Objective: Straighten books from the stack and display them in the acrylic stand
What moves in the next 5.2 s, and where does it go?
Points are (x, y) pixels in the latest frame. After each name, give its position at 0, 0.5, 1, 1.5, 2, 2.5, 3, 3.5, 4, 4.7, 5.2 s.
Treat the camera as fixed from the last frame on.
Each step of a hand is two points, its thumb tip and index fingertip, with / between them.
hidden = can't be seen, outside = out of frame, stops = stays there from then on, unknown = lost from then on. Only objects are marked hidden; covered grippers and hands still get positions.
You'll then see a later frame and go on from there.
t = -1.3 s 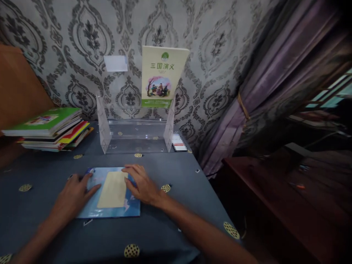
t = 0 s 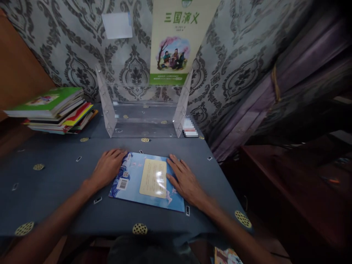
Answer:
blue fairy tale book: (149, 179) (150, 179) (150, 176) (149, 170) (147, 176) (147, 172) (148, 169) (148, 168) (147, 169) (142, 176) (147, 174)
left hand: (121, 160)/(129, 154) (140, 200)/(144, 178) (149, 200)/(152, 181) (146, 210)/(154, 196) (148, 209)/(156, 191) (151, 194)/(155, 181) (155, 190)/(157, 177) (157, 188)/(158, 176) (154, 187)/(157, 177) (141, 179)/(138, 169) (144, 176)/(146, 164)
right hand: (167, 174)/(164, 160) (167, 174)/(164, 160) (167, 172)/(164, 159) (122, 190)/(113, 185) (127, 158)/(120, 153) (152, 155)/(145, 150) (169, 159)/(164, 148) (169, 172)/(170, 145) (170, 152)/(169, 147) (167, 176)/(173, 179) (168, 170)/(175, 179)

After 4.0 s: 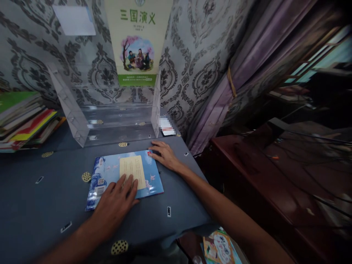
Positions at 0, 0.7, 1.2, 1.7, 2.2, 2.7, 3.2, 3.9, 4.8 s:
blue fairy tale book: (126, 176) (119, 185) (124, 183) (130, 179) (130, 178) (132, 179) (132, 180) (130, 180) (130, 150)
left hand: (133, 195)/(137, 182) (118, 189)/(115, 178) (121, 184)/(124, 171) (127, 165)/(125, 154) (136, 175)/(142, 166) (130, 214)/(144, 200) (115, 203)/(124, 182) (95, 186)/(116, 180) (107, 154)/(112, 154)
right hand: (149, 154)/(148, 149) (145, 180)/(152, 182) (144, 175)/(153, 182) (138, 166)/(132, 157) (148, 158)/(143, 153) (148, 162)/(143, 155) (97, 243)/(90, 212) (148, 188)/(144, 171) (162, 152)/(143, 153)

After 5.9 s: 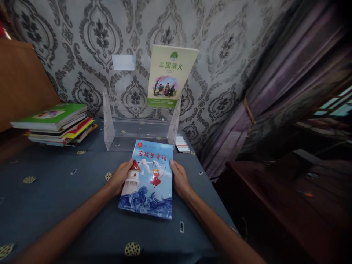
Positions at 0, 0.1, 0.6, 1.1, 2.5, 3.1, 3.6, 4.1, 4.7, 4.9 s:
blue fairy tale book: (149, 177) (151, 178) (152, 181) (152, 183) (140, 189) (138, 189) (127, 185) (130, 184) stops
left hand: (139, 159)/(140, 168) (140, 161)/(140, 171) (133, 162)/(131, 166) (136, 164)/(138, 161) (155, 172)/(165, 167) (164, 177)/(158, 168) (157, 181)/(155, 176) (158, 180)/(154, 178) (158, 177)/(153, 180) (158, 176)/(153, 181)
right hand: (169, 160)/(161, 162) (169, 160)/(163, 165) (163, 162)/(164, 168) (145, 171)/(139, 163) (166, 154)/(160, 155) (168, 155)/(163, 157) (165, 157)/(160, 162) (168, 159)/(160, 161) stops

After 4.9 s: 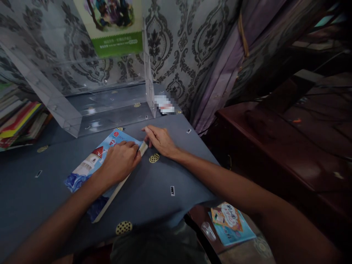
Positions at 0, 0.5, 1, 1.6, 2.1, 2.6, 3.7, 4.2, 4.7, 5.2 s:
left hand: (139, 150)/(135, 156) (138, 154)/(136, 154) (107, 190)/(115, 168) (122, 199)/(126, 182) (119, 200)/(125, 186) (118, 198)/(126, 186) (100, 158)/(97, 147) (99, 158)/(97, 146) (77, 153)/(80, 144) (85, 157)/(88, 150)
right hand: (145, 127)/(139, 133) (138, 139)/(141, 149) (131, 140)/(128, 141) (128, 147)/(123, 145) (128, 161)/(127, 166) (125, 166)/(129, 174) (119, 153)/(119, 139) (118, 174)/(121, 147) (126, 201)/(125, 159) (133, 207)/(124, 158)

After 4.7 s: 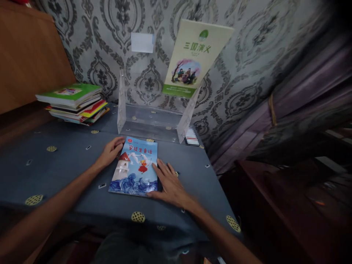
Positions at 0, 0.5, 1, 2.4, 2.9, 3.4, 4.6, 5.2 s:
blue fairy tale book: (136, 165) (137, 165) hidden (156, 141) (156, 139) (156, 142) (209, 29) (204, 38)
left hand: (124, 144)/(125, 139) (126, 150)/(130, 145) unknown
right hand: (145, 197)/(151, 164) (149, 205)/(151, 163) (162, 170)/(161, 155) (174, 151)/(165, 142) (180, 139)/(167, 139) (180, 138)/(166, 140) (242, 25)/(223, 35) (231, 37)/(219, 44)

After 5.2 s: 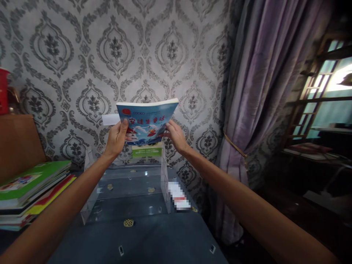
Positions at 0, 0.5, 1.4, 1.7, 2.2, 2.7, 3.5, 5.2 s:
blue fairy tale book: (146, 125) (146, 125) (144, 132) (146, 134) stops
left hand: (126, 119)/(133, 126) (129, 117)/(133, 128) (129, 122)/(132, 134) (132, 126)/(131, 132) (134, 131)/(135, 131) (135, 130)/(135, 132) (135, 132)/(134, 132) (131, 127)/(130, 128)
right hand: (164, 123)/(159, 125) (163, 123)/(162, 128) (159, 128)/(159, 134) (162, 131)/(161, 129) (161, 134)/(158, 134) (162, 135)/(160, 139) (164, 133)/(159, 140) (165, 131)/(159, 138)

